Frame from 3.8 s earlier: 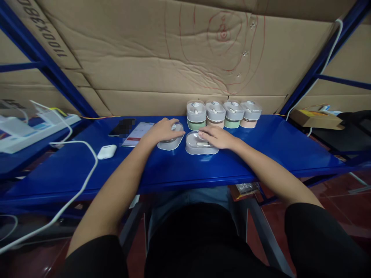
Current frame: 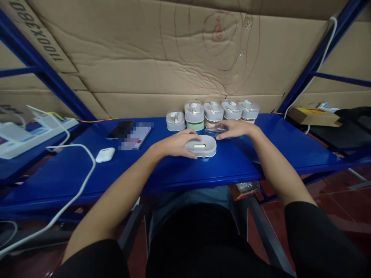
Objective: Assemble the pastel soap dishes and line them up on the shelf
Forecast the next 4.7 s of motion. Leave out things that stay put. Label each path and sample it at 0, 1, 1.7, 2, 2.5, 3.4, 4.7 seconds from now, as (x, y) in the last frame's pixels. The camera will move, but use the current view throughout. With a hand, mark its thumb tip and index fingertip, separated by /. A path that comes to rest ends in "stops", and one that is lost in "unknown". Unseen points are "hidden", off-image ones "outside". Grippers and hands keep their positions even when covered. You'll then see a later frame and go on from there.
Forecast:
gray soap dish body: (201, 147) (184, 134) (201, 145) (203, 148) (202, 149) (200, 149) (177, 120)
clear soap dish lid: (217, 129) (218, 135) (221, 135) (220, 135) (207, 134) (197, 143) (174, 113)
left hand: (197, 160)/(201, 142) (184, 140)/(174, 140) (198, 157)/(192, 149) (199, 162)/(200, 144) (198, 163)/(201, 129) (197, 159)/(202, 136) (176, 125)/(176, 105)
right hand: (216, 140)/(213, 129) (222, 148)/(213, 130) (218, 147)/(211, 131) (217, 146)/(213, 131) (212, 146)/(203, 130) (198, 156)/(188, 137) (205, 142)/(199, 127)

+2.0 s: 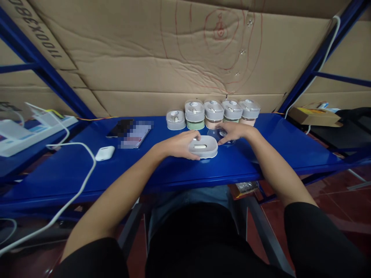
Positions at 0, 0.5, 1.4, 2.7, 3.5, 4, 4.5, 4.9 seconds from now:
gray soap dish body: (203, 148) (203, 148) (201, 148) (178, 118) (175, 111) stops
clear soap dish lid: (220, 134) (210, 133) (198, 141) (178, 111) (175, 106) stops
left hand: (199, 161)/(200, 143) (198, 162)/(201, 128) (197, 158)/(203, 135) (176, 124)/(176, 104) (183, 108)/(167, 102) (173, 105)/(162, 103) (170, 102)/(159, 99) (170, 102)/(161, 101)
right hand: (218, 146)/(213, 130) (213, 146)/(203, 129) (198, 155)/(188, 136) (205, 141)/(199, 126) (201, 142)/(198, 135) (244, 93)/(237, 99) (243, 107)/(257, 103) (243, 108)/(257, 102)

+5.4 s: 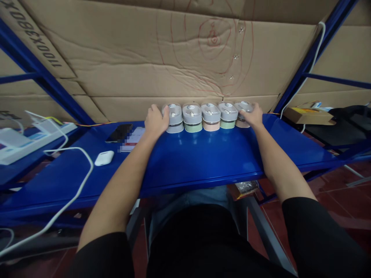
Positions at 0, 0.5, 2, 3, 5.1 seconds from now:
gray soap dish with clear lid: (175, 128) (172, 128) (168, 128) (163, 128) (163, 128)
gray soap dish body: (174, 115) (171, 115) (164, 114) (161, 116) (161, 116)
clear soap dish lid: (173, 110) (171, 110) (163, 107) (160, 110) (160, 110)
gray soap dish body: (244, 111) (242, 111) hidden hidden (223, 137)
clear soap dish lid: (244, 107) (242, 106) hidden (197, 135) (170, 144)
peach soap dish body: (243, 124) (241, 123) (234, 121) stops
gray soap dish body: (228, 113) (226, 113) (218, 113) stops
clear soap dish lid: (228, 107) (226, 107) (218, 108) stops
green soap dish with clear lid: (228, 124) (226, 124) (218, 125) stops
gray soap dish with clear lid: (210, 113) (209, 113) (201, 113) stops
peach soap dish with clear lid: (211, 127) (209, 127) (201, 127) stops
gray soap dish with clear lid: (192, 114) (190, 114) (181, 114) stops
green soap dish with clear lid: (193, 127) (191, 127) (183, 128) stops
left hand: (167, 107)/(159, 108) (167, 106)/(162, 111) (170, 101)/(163, 101) (198, 144)/(199, 127) (173, 152)/(174, 135)

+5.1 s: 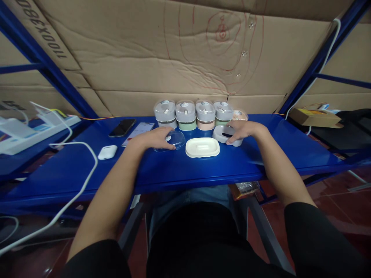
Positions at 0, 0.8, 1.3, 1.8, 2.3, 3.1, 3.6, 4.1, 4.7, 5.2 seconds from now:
gray soap dish body: (226, 136) (198, 143) (197, 147) (196, 150) (199, 148) (248, 146) (267, 121) (262, 120) (252, 118) (252, 118)
clear soap dish lid: (173, 141) (172, 140) (173, 137) (197, 141) (200, 142) (250, 141) (267, 117) (262, 116) (253, 113) (253, 113)
peach soap dish body: (239, 117) (239, 117) (239, 117) (239, 117) (239, 117) (239, 117) (239, 117) (239, 117) (237, 120) (244, 136)
clear soap dish lid: (239, 114) (239, 114) (239, 114) (239, 114) (239, 114) (239, 114) (239, 114) (239, 114) (237, 116) (245, 130)
left hand: (176, 149)/(177, 132) (176, 150)/(178, 132) (178, 145)/(176, 127) (199, 151)/(203, 132) (199, 158)/(205, 134) (199, 154)/(200, 136) (199, 154)/(200, 139) (199, 154)/(200, 141) stops
right hand: (227, 145)/(223, 130) (203, 154)/(195, 132) (202, 159)/(194, 136) (213, 156)/(199, 125) (204, 158)/(193, 132) (255, 154)/(251, 135) (266, 121)/(273, 117) unknown

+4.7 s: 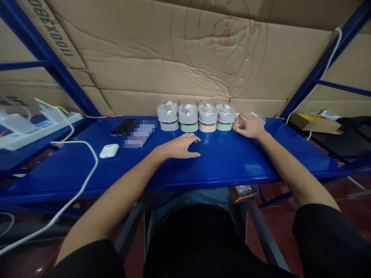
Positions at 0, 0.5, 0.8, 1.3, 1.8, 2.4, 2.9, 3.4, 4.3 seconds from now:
peach soap dish body: (239, 124) (246, 139) (237, 141) (209, 153) (210, 150) (198, 134) (188, 136) (211, 151) (212, 152)
clear soap dish lid: (239, 119) (247, 133) (238, 136) (209, 147) (236, 139) (235, 140) (235, 139) (235, 139) (212, 146)
left hand: (200, 156)/(200, 144) (200, 156)/(201, 144) (201, 156)/(201, 141) (204, 166)/(210, 134) (206, 157)/(211, 149) (196, 140)/(195, 143) (189, 142)/(182, 145) (207, 159)/(205, 152) (207, 166)/(204, 128)
right hand: (234, 129)/(237, 116) (239, 132)/(245, 127) (232, 141)/(235, 132) (209, 161)/(202, 138) (233, 148)/(233, 135) (231, 149)/(231, 135) (231, 148)/(231, 134) (231, 149)/(231, 135) (214, 161)/(207, 141)

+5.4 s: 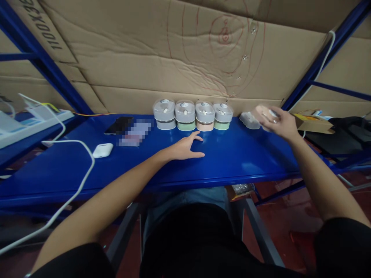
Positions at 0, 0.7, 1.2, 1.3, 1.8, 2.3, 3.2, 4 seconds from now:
peach soap dish body: (265, 118) (255, 114) (247, 113) (247, 113) (251, 113) stops
clear soap dish lid: (267, 114) (255, 110) (248, 109) (247, 109) (251, 109) stops
gray soap dish body: (223, 114) (223, 114) (223, 114) (223, 114) (221, 113) (228, 110) (205, 144) (208, 148)
clear soap dish lid: (223, 108) (223, 108) (223, 108) (223, 108) (221, 107) (229, 105) (204, 139) (230, 136)
left hand: (204, 156)/(203, 132) (204, 156)/(203, 135) (203, 156)/(203, 134) (203, 156)/(203, 134) (203, 155)/(204, 135) (204, 155)/(204, 134) (206, 155)/(202, 129) (204, 160)/(210, 149)
right hand: (259, 123)/(266, 110) (250, 117)/(268, 108) (240, 117)/(257, 109) (239, 115)/(256, 109) (220, 124)/(225, 102) (229, 118)/(232, 101) (205, 154)/(197, 131) (227, 148)/(221, 132)

